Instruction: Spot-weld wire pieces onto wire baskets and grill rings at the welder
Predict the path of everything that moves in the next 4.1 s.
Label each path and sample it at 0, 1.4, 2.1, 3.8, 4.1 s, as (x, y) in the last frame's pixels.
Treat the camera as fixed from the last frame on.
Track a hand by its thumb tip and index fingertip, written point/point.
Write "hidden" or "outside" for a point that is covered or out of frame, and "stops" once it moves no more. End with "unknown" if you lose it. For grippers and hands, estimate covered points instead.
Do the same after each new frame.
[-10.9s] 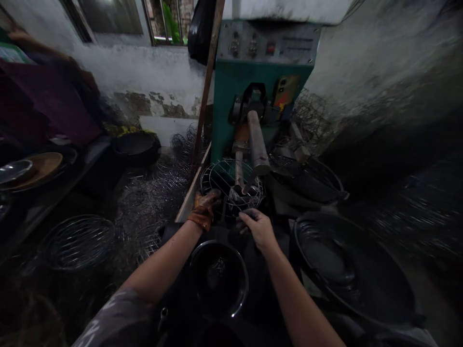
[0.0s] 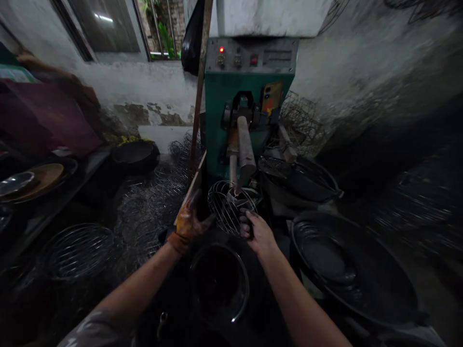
right hand: (242, 206)/(245, 211) (239, 199)/(241, 204) (246, 197)/(252, 205) (253, 202)/(259, 209) (254, 201)/(260, 210)

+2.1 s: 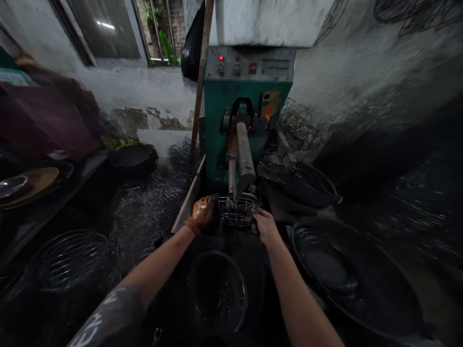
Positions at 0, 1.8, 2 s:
left hand: (215, 206)/(219, 197) (225, 214)/(220, 195) (228, 214)/(223, 196)
right hand: (247, 203)/(252, 212) (253, 208)/(259, 216) (254, 208)/(261, 216)

